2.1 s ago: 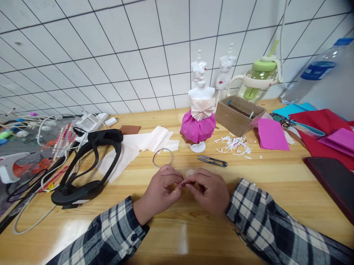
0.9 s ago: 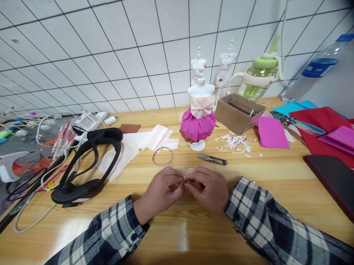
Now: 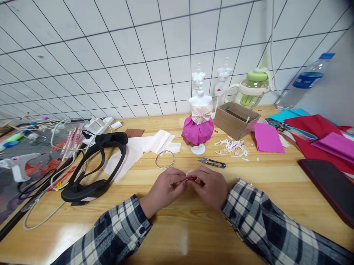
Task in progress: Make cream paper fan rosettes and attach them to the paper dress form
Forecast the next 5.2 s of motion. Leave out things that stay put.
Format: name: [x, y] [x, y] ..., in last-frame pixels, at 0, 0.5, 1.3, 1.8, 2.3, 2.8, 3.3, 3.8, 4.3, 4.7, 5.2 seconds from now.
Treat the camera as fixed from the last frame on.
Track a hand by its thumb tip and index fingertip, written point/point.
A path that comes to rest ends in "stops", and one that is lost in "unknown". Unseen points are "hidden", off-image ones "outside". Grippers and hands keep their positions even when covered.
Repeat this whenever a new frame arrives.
small cream paper rosette: [189, 173] [189, 173] [189, 173] [189, 173] [189, 173] [189, 173] [189, 173] [191, 177] [191, 178] [190, 181] [188, 179]
left hand: [185, 181]/[191, 183] [186, 183]/[191, 188] [182, 181]/[188, 184] [182, 181]/[188, 183] [184, 180]/[191, 180] [186, 183]/[191, 184] [182, 173]/[187, 173] [182, 172]/[186, 170] [183, 172]/[187, 168] [193, 186]/[186, 178] [192, 183]/[190, 177]
right hand: [190, 180]/[187, 180] [191, 182]/[189, 183] [229, 146]/[230, 147] [233, 145]/[236, 146] [198, 171]/[195, 171] [192, 180]/[191, 182] [197, 175]/[192, 153] [199, 174]/[195, 149] [196, 175]/[190, 153] [196, 178]/[191, 152] [194, 177]/[194, 152]

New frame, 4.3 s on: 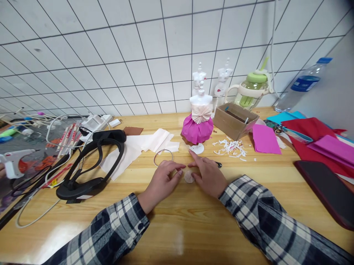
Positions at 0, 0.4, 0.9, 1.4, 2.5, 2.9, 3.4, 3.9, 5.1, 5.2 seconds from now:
left hand: [182, 171]/[186, 167] [191, 185]/[184, 177] [191, 182]/[188, 176] [187, 178]/[187, 180] [177, 175]/[185, 167] [188, 180]/[184, 183] [186, 176]/[184, 181] stops
right hand: [195, 174]/[189, 152] [194, 177]/[190, 151] [192, 176]/[193, 152] [192, 172]/[195, 153] [189, 178]/[196, 154] [188, 180]/[194, 153] [193, 180]/[188, 179] [193, 177]/[189, 177] [195, 181]/[186, 178] [195, 183]/[185, 177]

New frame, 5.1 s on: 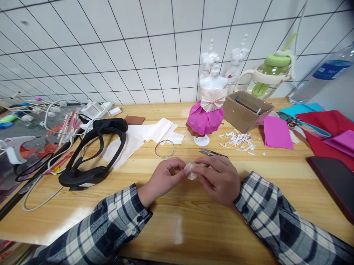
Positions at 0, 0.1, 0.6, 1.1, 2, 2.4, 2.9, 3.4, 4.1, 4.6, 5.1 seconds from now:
small cream paper rosette: [190, 172] [189, 170] [190, 173] [191, 172] [189, 172] [190, 173] [189, 171] [191, 171] [195, 161] [203, 155] [219, 117]
left hand: [192, 171]/[190, 174] [192, 170]/[191, 173] [190, 172]/[189, 174] [190, 172]/[188, 175] [191, 173]/[188, 175] [190, 173]/[189, 176] [189, 171]/[189, 173] [191, 172]/[187, 168] [185, 156]/[186, 156] [206, 140]/[201, 139] unknown
right hand: [200, 174]/[190, 170] [200, 175]/[190, 169] [199, 176]/[191, 172] [205, 172]/[193, 170] [205, 176]/[192, 175] [207, 176]/[190, 174] [197, 175]/[191, 172] [197, 169]/[195, 168] [198, 161]/[197, 157] [206, 156]/[205, 151] [222, 117]/[224, 109]

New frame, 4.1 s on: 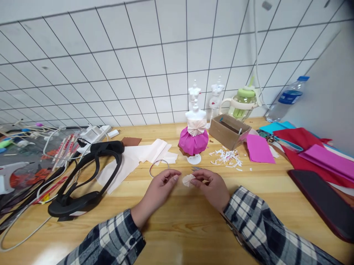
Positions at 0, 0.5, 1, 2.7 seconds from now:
small cream paper rosette: [189, 180] [195, 175] [204, 141] [203, 143]
left hand: [179, 176]/[180, 175] [198, 159]/[194, 157] unknown
right hand: [191, 180]/[190, 177] [197, 175]/[197, 171] [206, 141]/[208, 133] [205, 146]/[217, 135]

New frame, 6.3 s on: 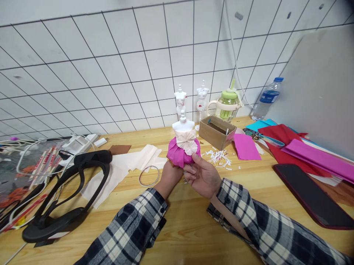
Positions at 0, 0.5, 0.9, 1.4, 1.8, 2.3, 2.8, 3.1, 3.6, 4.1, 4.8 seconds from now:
small cream paper rosette: [186, 146] [185, 145] [182, 142] stops
dress form with pink paper skirt: [184, 144] [180, 142] [176, 139] stops
black thread snips: [188, 181] [188, 181] [188, 181] [195, 178] [200, 170] [200, 168] [201, 167] [199, 169] stops
thin double-sided tape roll: [149, 176] [149, 176] [149, 176] [149, 176] [149, 176] [149, 176] [149, 176] [148, 181] [169, 182] [166, 190] [166, 196]
small cream paper rectangle: [161, 163] [161, 163] [161, 163] [161, 163] [161, 163] [151, 167] [174, 191] stops
right hand: [191, 154]/[193, 156] [191, 159]/[191, 157] [194, 167]/[195, 164] [204, 177]/[195, 174] [205, 171]/[200, 168] [204, 168]/[203, 168] [206, 166]/[203, 166] [203, 168]/[200, 168] [181, 196]/[178, 175] [179, 197]/[179, 192] [181, 200]/[179, 199]

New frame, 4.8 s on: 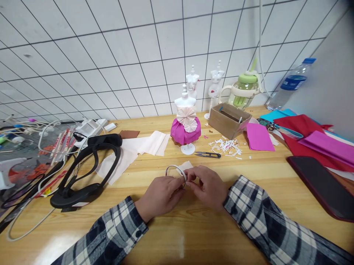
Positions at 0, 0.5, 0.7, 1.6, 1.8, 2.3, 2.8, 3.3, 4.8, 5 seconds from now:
thin double-sided tape roll: [176, 177] [174, 176] [175, 171] [177, 172] [147, 151] [158, 155] stops
short white tape strip: hidden hidden hidden [183, 183] [186, 188] [185, 180] [188, 181] [186, 163] [182, 178] [183, 180]
left hand: [181, 190]/[182, 191] [182, 187]/[182, 186] [180, 183]/[180, 184] [171, 175]/[173, 184] [149, 157]/[153, 162] [166, 177]/[178, 169] [184, 183]/[184, 185] [179, 178]/[188, 175] [179, 179]/[183, 182] [181, 181]/[182, 186]
right hand: [189, 182]/[188, 181] [190, 181]/[190, 181] [193, 173]/[196, 176] [197, 189]/[207, 202] [196, 189]/[203, 199] [191, 176]/[194, 171] [192, 175]/[195, 167] [192, 177]/[190, 173] [188, 182]/[181, 178] [186, 183]/[183, 179]

